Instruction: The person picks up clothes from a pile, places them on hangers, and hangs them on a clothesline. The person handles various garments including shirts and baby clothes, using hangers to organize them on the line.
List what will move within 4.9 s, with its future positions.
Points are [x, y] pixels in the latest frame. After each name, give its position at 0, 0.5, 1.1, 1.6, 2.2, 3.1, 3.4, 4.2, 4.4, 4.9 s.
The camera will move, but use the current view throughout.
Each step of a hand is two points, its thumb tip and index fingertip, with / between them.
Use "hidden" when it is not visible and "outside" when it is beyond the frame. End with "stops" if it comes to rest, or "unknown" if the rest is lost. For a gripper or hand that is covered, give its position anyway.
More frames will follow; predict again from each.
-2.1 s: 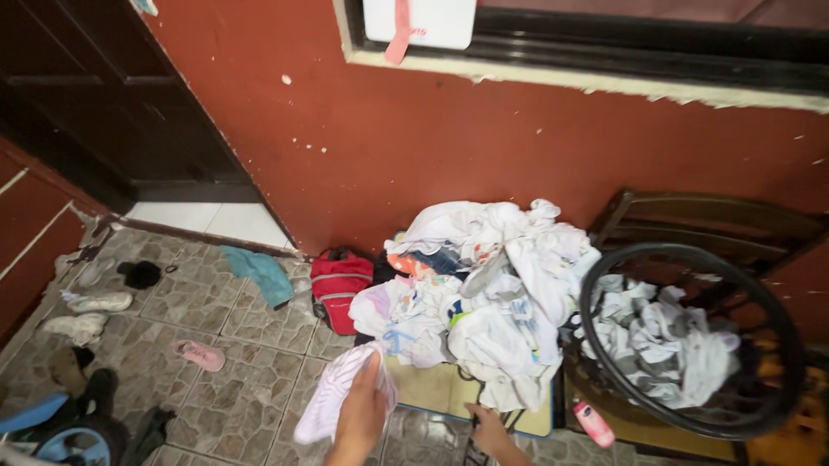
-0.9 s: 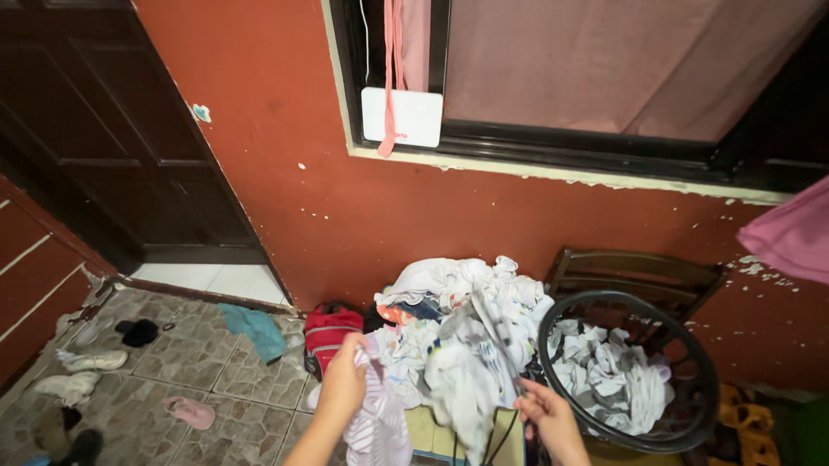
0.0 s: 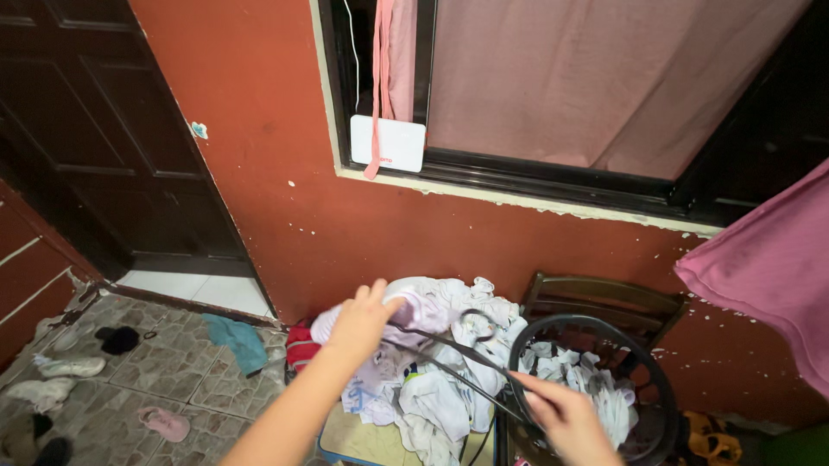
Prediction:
lilac striped T-shirt: [389, 330] [418, 389] [394, 362] [411, 371] [401, 353] [278, 363] [124, 406] hidden hidden outside
black plastic hanger: [462, 352] [459, 344] [457, 311] [424, 305] [403, 285] [238, 285] outside hidden hidden hidden
left hand: [379, 322]/[399, 302] [404, 328]/[425, 308] [400, 314]/[398, 309] [352, 329]/[359, 317] [349, 337]/[352, 322] [106, 386]/[97, 381] outside unknown
right hand: [531, 400]/[519, 376] [497, 377]/[485, 360] [444, 359]/[437, 346] [478, 322]/[470, 311] [445, 296]/[438, 282] [375, 266]/[367, 258] [227, 226]/[222, 224] unknown

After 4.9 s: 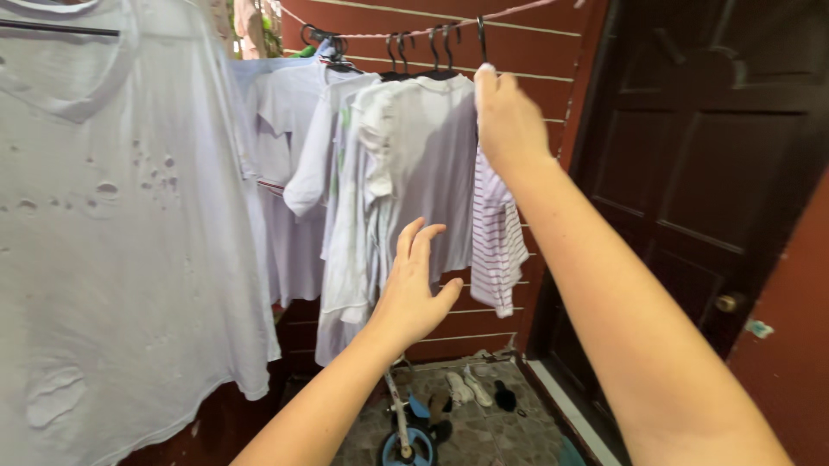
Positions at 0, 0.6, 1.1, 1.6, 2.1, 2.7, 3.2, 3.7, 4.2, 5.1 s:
lilac striped T-shirt: [496, 227] [449, 178] stops
left hand: [457, 286]/[439, 229] [433, 305]/[412, 249] [543, 394]/[512, 334] outside outside outside outside outside outside outside
right hand: [481, 100]/[486, 82] [462, 195]/[474, 131] [749, 362]/[738, 299] outside outside outside outside outside outside outside

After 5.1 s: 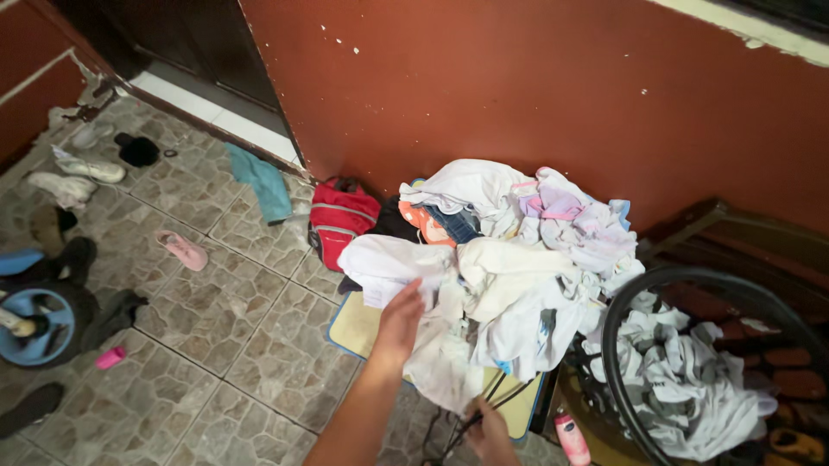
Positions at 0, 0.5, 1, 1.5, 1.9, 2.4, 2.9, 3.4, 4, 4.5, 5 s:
small white V-neck shirt: [391, 268] outside hidden hidden hidden hidden hidden hidden hidden hidden hidden
black plastic hanger: [464, 427] [492, 449] [554, 333] [586, 292] [547, 274] [391, 261] [236, 333] [235, 317] [332, 336] outside outside
thin black hanger: [505, 395] [530, 418] [546, 277] [549, 256] [572, 276] stops
left hand: [417, 300]/[420, 281] [412, 262]/[420, 227] [422, 252]/[416, 198] [419, 265]/[417, 206] [419, 237]/[419, 201] [343, 337]/[307, 256] [294, 421]/[271, 377] [159, 441]/[122, 399] outside outside outside
right hand: [479, 386]/[472, 400] [514, 420]/[509, 430] [581, 369]/[572, 351] [609, 307]/[602, 293] [495, 337]/[516, 296] [425, 311]/[438, 309] [326, 346]/[327, 329] [301, 299]/[313, 309] [350, 334]/[364, 331] outside/[228, 440] outside

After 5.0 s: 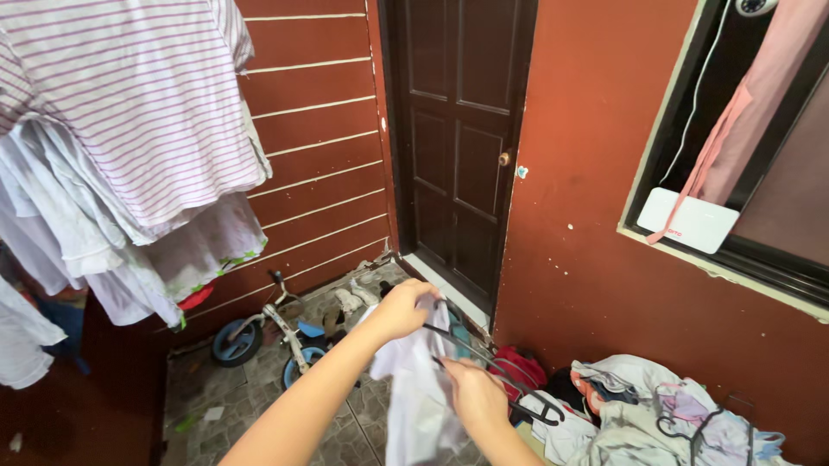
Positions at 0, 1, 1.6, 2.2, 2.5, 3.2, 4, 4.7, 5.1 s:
small white V-neck shirt: [414, 388] [420, 391] [429, 381] [400, 362] [347, 362] [176, 199] [212, 75] hidden hidden
black plastic hanger: [492, 366] [452, 320] [445, 306] [373, 292] [274, 280] outside outside hidden hidden
left hand: [421, 313]/[437, 298] [379, 328]/[376, 318] [368, 339]/[368, 329] [317, 331]/[311, 317] [224, 324]/[223, 313] [95, 280]/[50, 239] [22, 311]/outside outside unknown
right hand: [453, 374]/[443, 361] [476, 364]/[477, 352] [520, 308]/[505, 297] [465, 282]/[463, 283] [401, 272]/[391, 272] [172, 79]/[182, 54] [128, 44]/[117, 0] outside unknown

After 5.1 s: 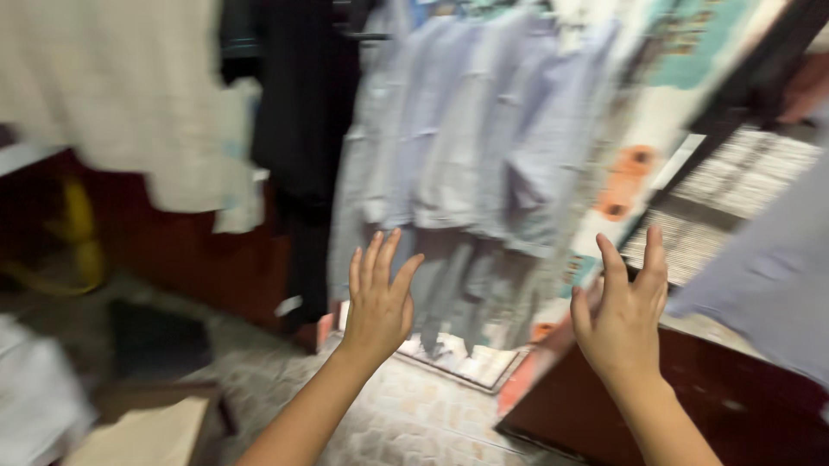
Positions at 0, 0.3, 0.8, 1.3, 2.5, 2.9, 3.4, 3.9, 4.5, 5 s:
stack of white and pink-dotted baby clothes: [32, 388] [32, 388] [32, 388] [32, 388] outside outside [10, 368] [142, 379] [278, 431] [326, 453]
chair with beige seat: [149, 430] [149, 430] [149, 430] [149, 430] hidden hidden hidden hidden hidden [457, 448]
left hand: [403, 289]/[418, 255] [246, 325]/[256, 286] [62, 434]/[20, 405] [16, 396]/outside [30, 418]/outside [57, 426]/[13, 407] [137, 435]/[102, 408] [222, 438]/[187, 403] [314, 460]/[278, 426] outside/[312, 454]
right hand: [576, 287]/[603, 237] [399, 298]/[406, 250] [222, 369]/[213, 321] [153, 378]/[153, 323] [21, 342]/[45, 320] [48, 340]/[80, 326] [104, 355]/[137, 343] [189, 354]/[215, 344] [287, 380]/[304, 364] [305, 405]/[322, 383]

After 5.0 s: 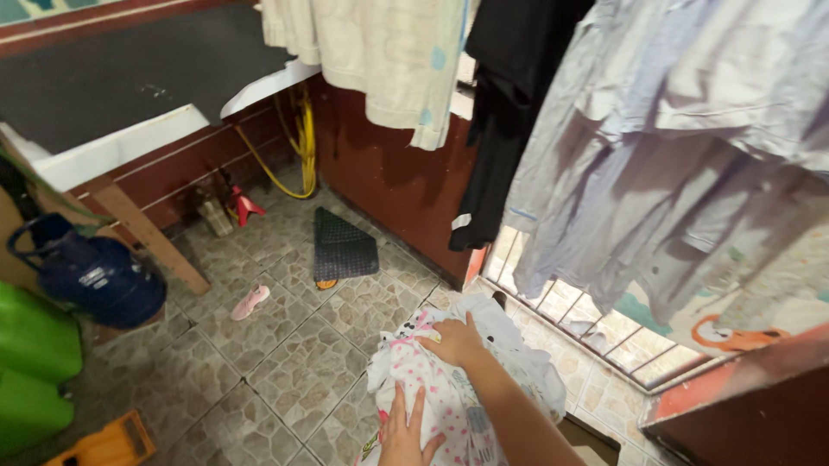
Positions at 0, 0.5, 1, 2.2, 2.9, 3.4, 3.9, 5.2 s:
stack of white and pink-dotted baby clothes: [453, 388] [455, 411] [454, 421] [447, 403] [466, 416] [474, 407] [472, 400] [532, 371]
chair with beige seat: [583, 443] outside outside outside outside outside hidden hidden
left hand: [443, 439]/[419, 389] [438, 444]/[408, 404] [436, 399]/[386, 383] [480, 407]/[450, 362] [475, 384]/[438, 345] [486, 399]/[445, 346] [488, 397]/[427, 363] [466, 292]/[438, 270]
right hand: [419, 342]/[435, 328] [509, 371]/[548, 362] [505, 426]/[502, 405] [496, 370]/[499, 343] [500, 396]/[493, 343] [495, 381]/[486, 335] [487, 357]/[486, 343] [542, 152]/[566, 52]

